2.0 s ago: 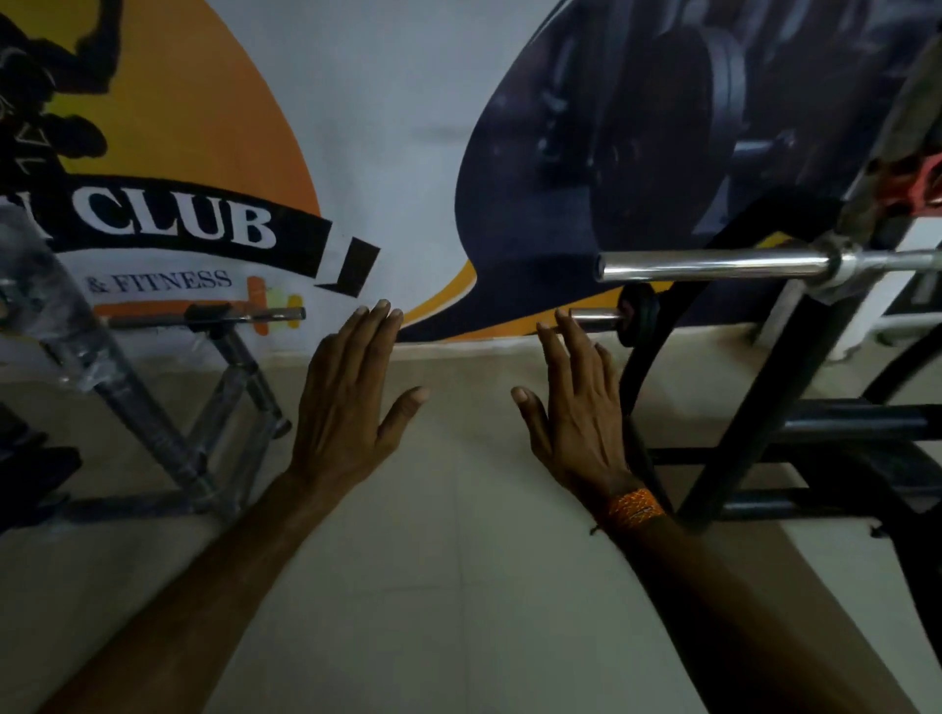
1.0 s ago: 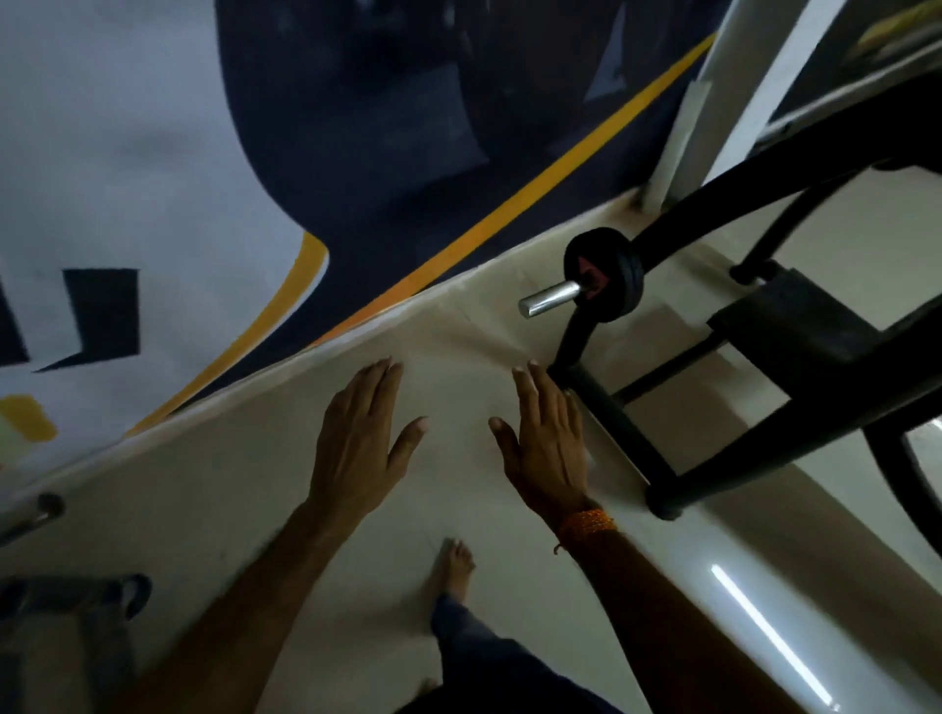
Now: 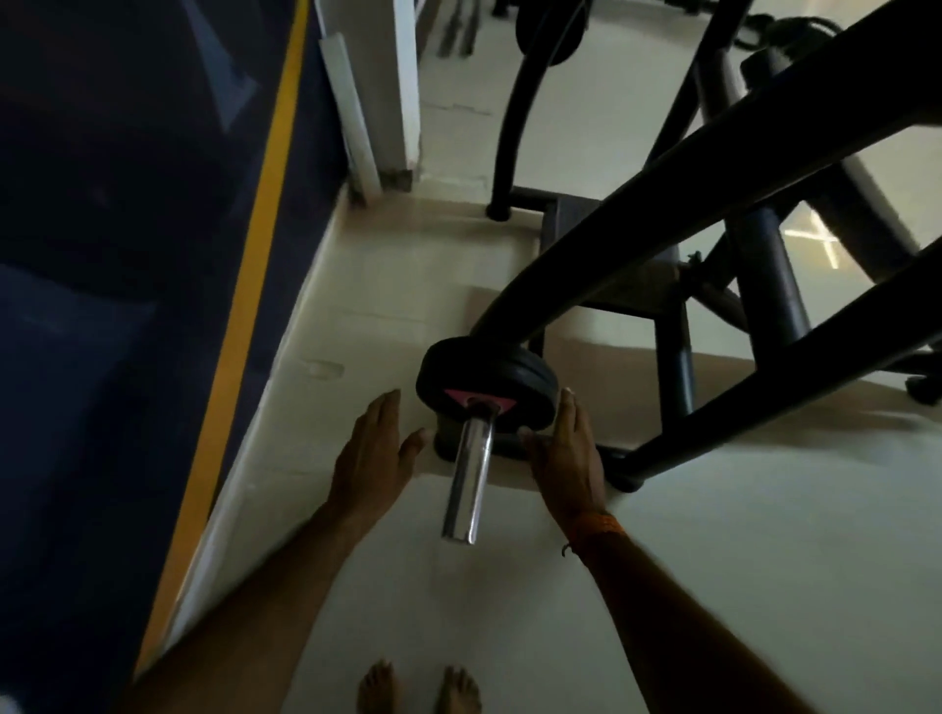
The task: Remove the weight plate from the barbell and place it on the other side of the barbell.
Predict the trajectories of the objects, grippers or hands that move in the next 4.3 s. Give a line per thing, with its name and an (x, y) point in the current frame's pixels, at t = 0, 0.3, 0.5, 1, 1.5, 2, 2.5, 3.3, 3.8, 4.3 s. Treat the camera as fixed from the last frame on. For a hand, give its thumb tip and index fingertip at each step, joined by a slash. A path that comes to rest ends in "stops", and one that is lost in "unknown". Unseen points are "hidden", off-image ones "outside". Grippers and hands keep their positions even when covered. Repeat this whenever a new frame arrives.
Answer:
black weight plate with pink triangle: (484, 389) (486, 393) (485, 402) (464, 502) outside hidden hidden hidden outside outside
left hand: (425, 430)/(393, 389) (454, 400)/(427, 365) (445, 404)/(426, 377) (410, 513)/(400, 486) outside unknown
right hand: (522, 436)/(559, 389) (532, 422)/(548, 403) (532, 426)/(548, 413) (515, 527)/(530, 502) outside unknown

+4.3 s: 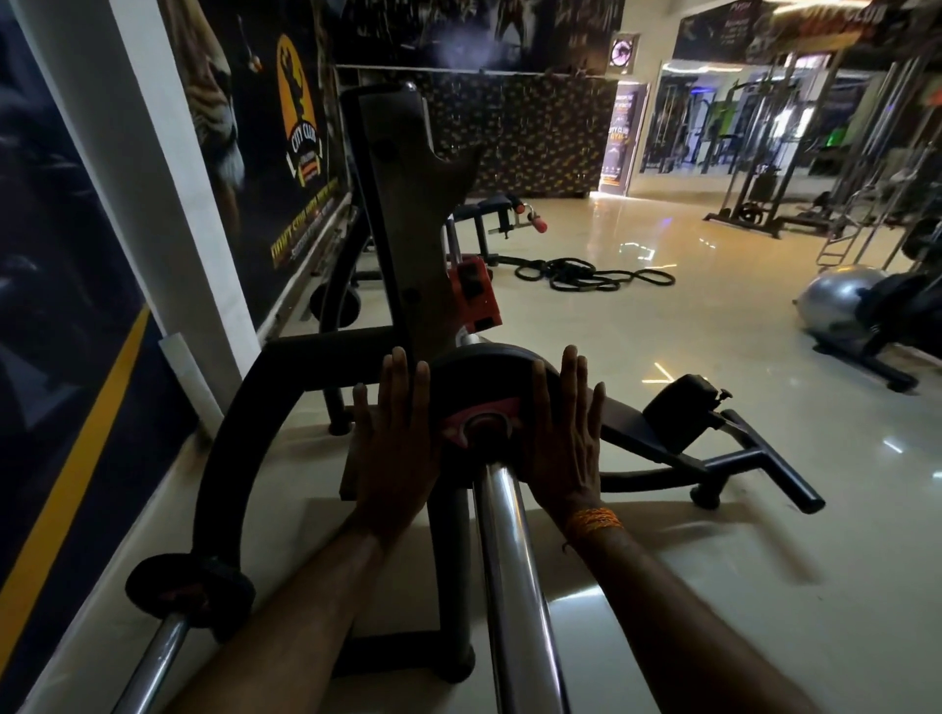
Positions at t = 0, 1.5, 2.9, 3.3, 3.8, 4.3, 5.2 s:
black weight plate with pink triangle: (188, 590) (188, 590) (164, 665) outside outside outside (511, 599)
left hand: (457, 418)/(413, 366) outside (92, 688)/(91, 658) outside outside outside (466, 673)/(405, 574)
right hand: (503, 420)/(545, 363) (116, 642)/(159, 567) (197, 677)/(208, 644) outside outside outside (603, 653)/(666, 569)

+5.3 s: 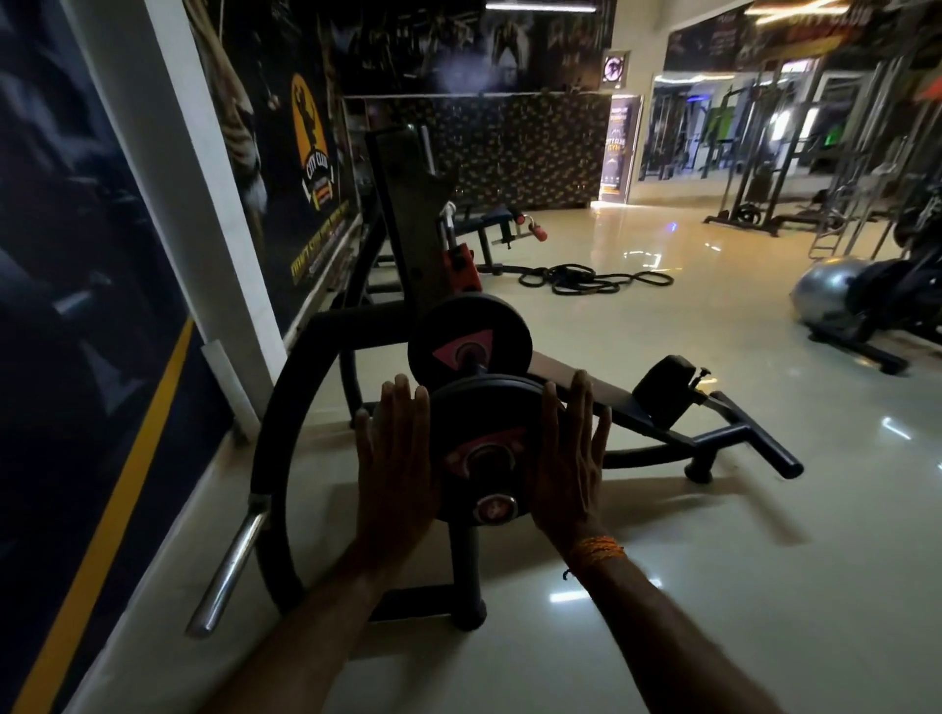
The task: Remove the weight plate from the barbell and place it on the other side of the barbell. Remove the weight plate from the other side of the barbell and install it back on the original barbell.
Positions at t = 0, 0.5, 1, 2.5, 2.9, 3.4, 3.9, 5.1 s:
black weight plate with pink triangle: (484, 446) (477, 373) (476, 369) (464, 346) (464, 346) hidden hidden hidden
left hand: (451, 441)/(414, 395) (441, 360)/(417, 330) (442, 349)/(418, 317) outside/(605, 652) (848, 645)/(806, 577) outside outside (811, 269)/(794, 267)
right hand: (528, 430)/(553, 381) (495, 363)/(522, 317) (487, 354)/(516, 306) outside/(796, 682) outside outside outside (831, 267)/(825, 262)

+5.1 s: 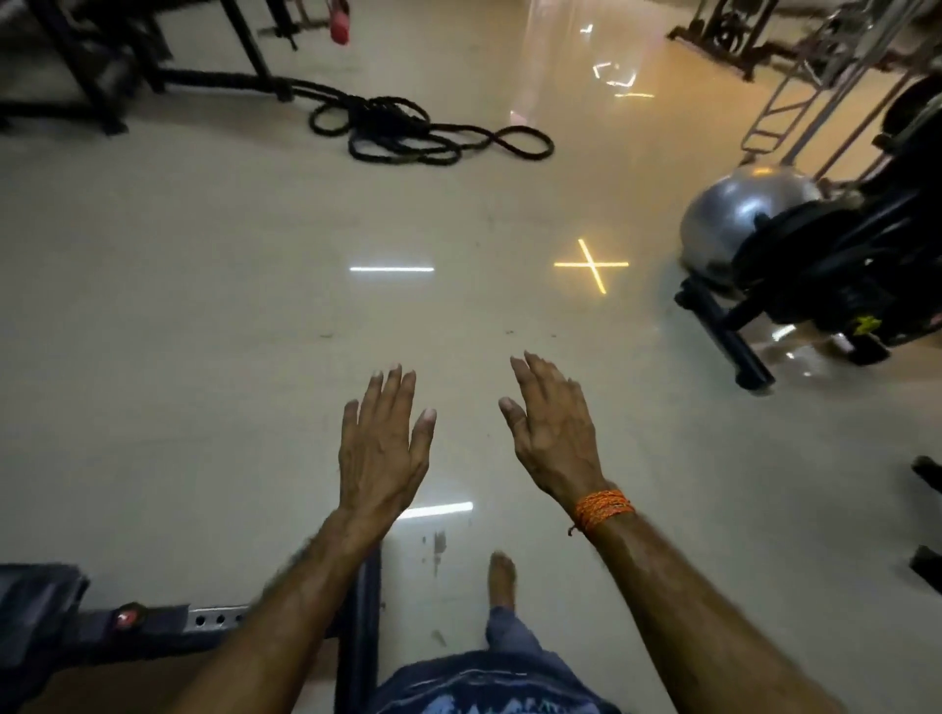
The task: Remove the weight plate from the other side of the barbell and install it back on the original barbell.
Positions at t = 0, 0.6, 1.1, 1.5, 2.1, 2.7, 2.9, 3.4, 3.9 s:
left hand: (424, 411)/(404, 372) (270, 194)/(243, 192) (117, 99)/(85, 102) outside outside outside outside outside outside
right hand: (508, 398)/(519, 360) (312, 168)/(308, 156) (150, 73)/(142, 74) (8, 4)/outside outside outside outside outside outside

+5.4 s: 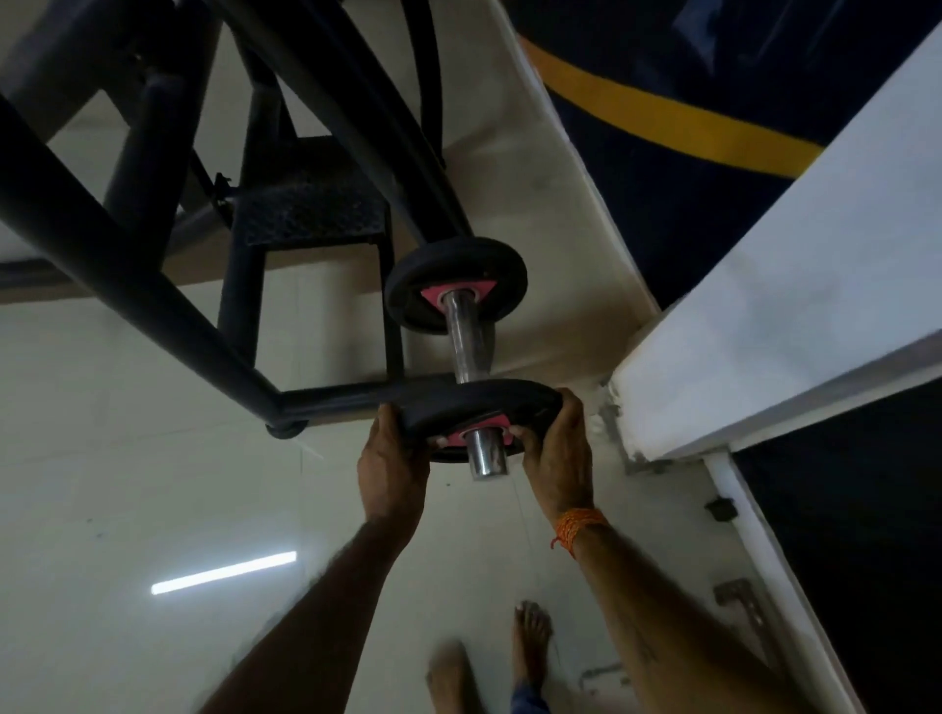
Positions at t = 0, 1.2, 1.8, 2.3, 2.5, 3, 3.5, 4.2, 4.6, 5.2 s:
black weight plate with pink triangle: (477, 420) hidden hidden hidden hidden hidden outside outside stops

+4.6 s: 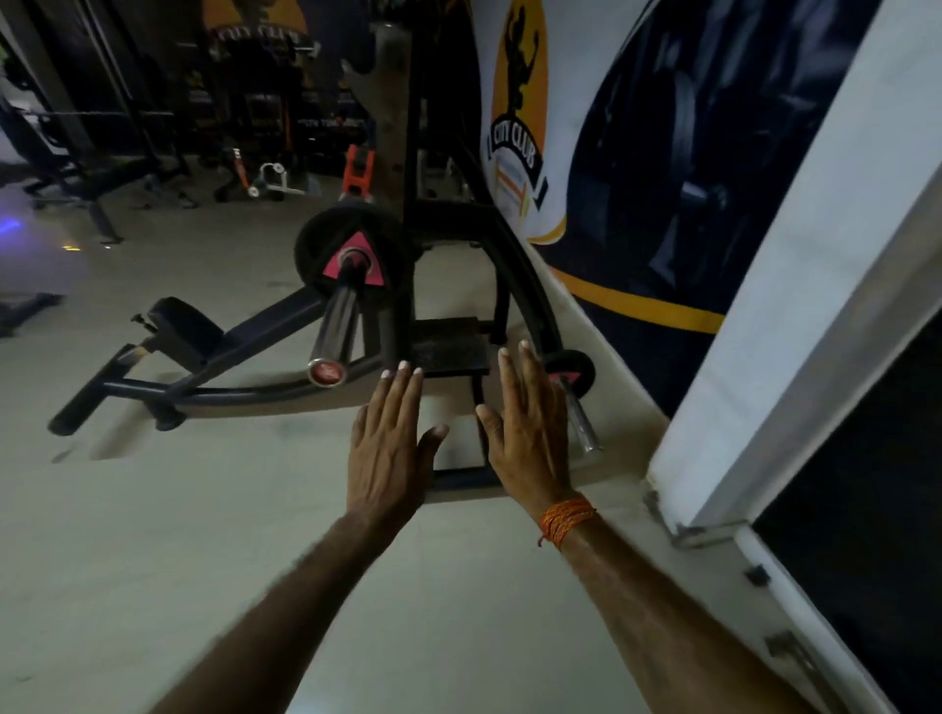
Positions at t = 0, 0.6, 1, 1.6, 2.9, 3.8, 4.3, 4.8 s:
black weight plate with pink triangle: (570, 375) (570, 375) (570, 375) (557, 372) (580, 464) (303, 378) (318, 354) (335, 294)
left hand: (443, 423)/(412, 374) (547, 370)/(524, 342) (545, 374)/(526, 351) (537, 379)/(529, 373) (555, 468)/(529, 460) (255, 373)/(227, 365) (277, 347)/(249, 338) (307, 310)/(269, 252)
right hand: (482, 402)/(509, 352) (586, 372)/(606, 343) (588, 373)/(605, 347) (573, 375)/(584, 361) (613, 466)/(632, 434) (346, 369)/(389, 316) (357, 344)/(399, 297) (361, 286)/(387, 243)

